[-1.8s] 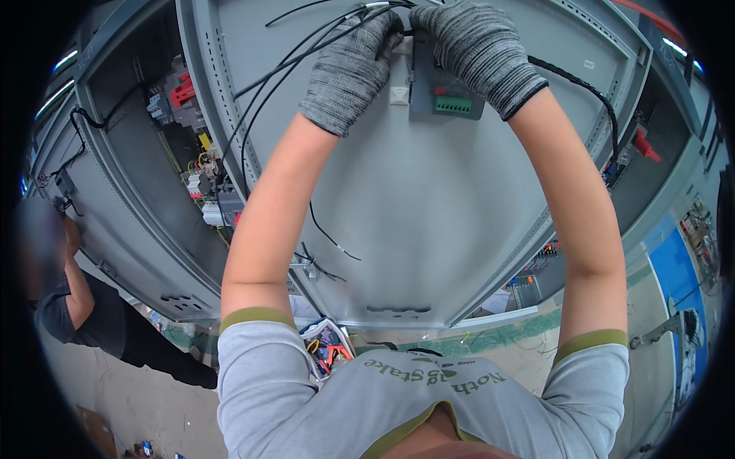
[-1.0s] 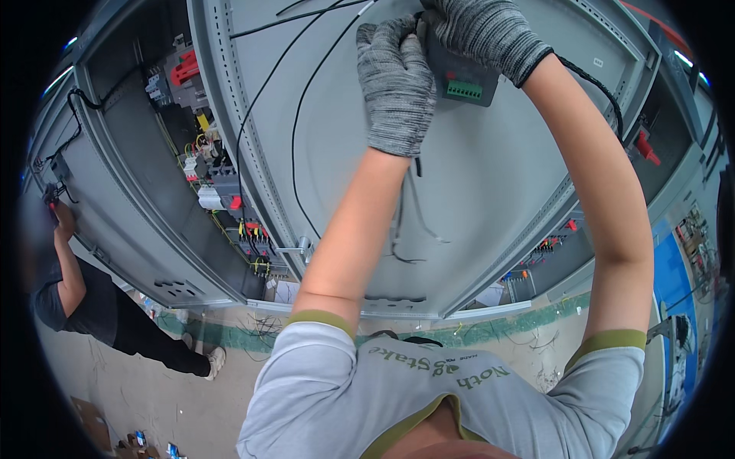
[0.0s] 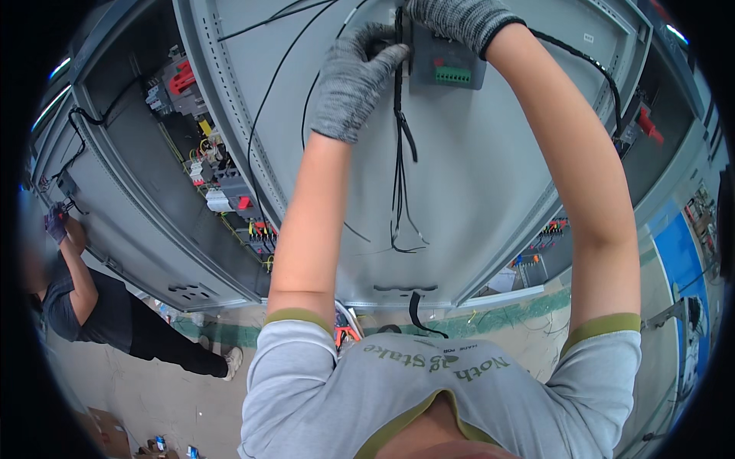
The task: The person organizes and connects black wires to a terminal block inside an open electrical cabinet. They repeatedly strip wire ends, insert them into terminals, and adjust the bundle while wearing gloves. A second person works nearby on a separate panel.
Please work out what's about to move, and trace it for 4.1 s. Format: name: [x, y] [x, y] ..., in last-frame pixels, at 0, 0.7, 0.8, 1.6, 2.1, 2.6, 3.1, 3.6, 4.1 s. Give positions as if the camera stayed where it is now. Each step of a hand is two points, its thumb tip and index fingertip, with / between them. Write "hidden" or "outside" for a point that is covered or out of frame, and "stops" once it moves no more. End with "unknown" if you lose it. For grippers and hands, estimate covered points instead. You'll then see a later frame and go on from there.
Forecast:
black wire bundle: [399, 75] [404, 78] [399, 79] [406, 88] [396, 62] [400, 75] [408, 86] [403, 85] [405, 91]
left hand: [401, 47]/[393, 34] [400, 58]/[388, 43] [398, 60]/[386, 45] [407, 74]/[399, 74] [395, 60]/[393, 66] [399, 71]/[392, 71] [400, 72]/[390, 67] [399, 83]/[386, 70] [383, 88]/[373, 81]
right hand: outside [422, 13]/[422, 6] [427, 44]/[429, 34] [406, 101]/[413, 93] [416, 85]/[396, 70] [426, 112]/[412, 95] [449, 26]/[439, 10] [428, 7]/[431, 5] [542, 174]/[544, 167]

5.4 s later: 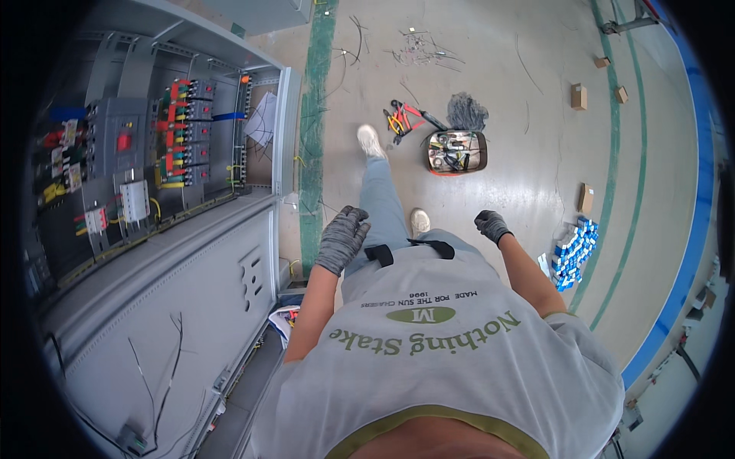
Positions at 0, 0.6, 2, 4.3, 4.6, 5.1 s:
black cable tie: hidden hidden [448, 46] [437, 67] [465, 65] [479, 73]
left hand: [368, 226]/[366, 216] [333, 88]/[334, 87] [395, 59]/[395, 60] stops
right hand: [476, 220]/[477, 220] [452, 104]/[453, 104] [424, 48]/[425, 49] [451, 71]/[449, 68] [452, 71]/[453, 72] [469, 80]/[468, 83]

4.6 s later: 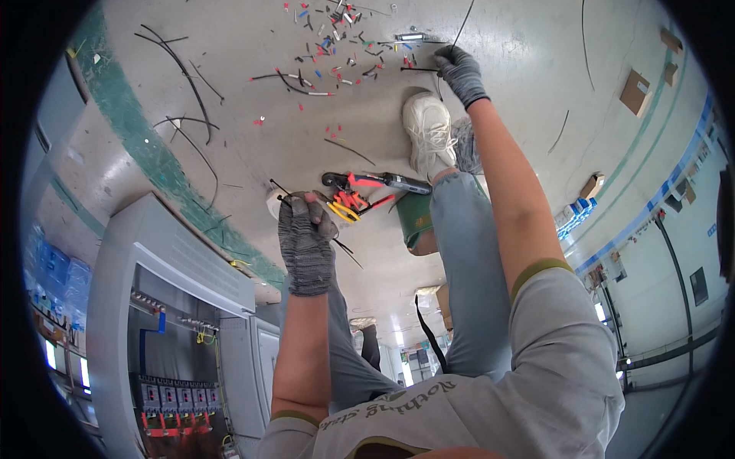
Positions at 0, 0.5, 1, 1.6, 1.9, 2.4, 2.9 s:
bunch of black cable ties: [319, 225] [319, 229] [318, 231] [318, 227] [315, 230] [310, 235] [304, 242]
black cable tie: [461, 30] [496, 57] hidden hidden hidden hidden hidden
black cable tie: [425, 69] [425, 69] [425, 69] [425, 69] [425, 69] [427, 78] [363, 95]
left hand: [295, 199]/[312, 198] [300, 201]/[313, 202] [303, 203]/[316, 202] [303, 207]/[316, 206] [301, 208]/[314, 206] [295, 214]/[308, 211] [290, 216]/[299, 210]
right hand: [436, 58]/[436, 57] [475, 89]/[473, 92] [482, 206]/[486, 210] [431, 72]/[427, 61] [392, 41]/[385, 33] [425, 85]/[418, 79] [405, 72]/[400, 71]

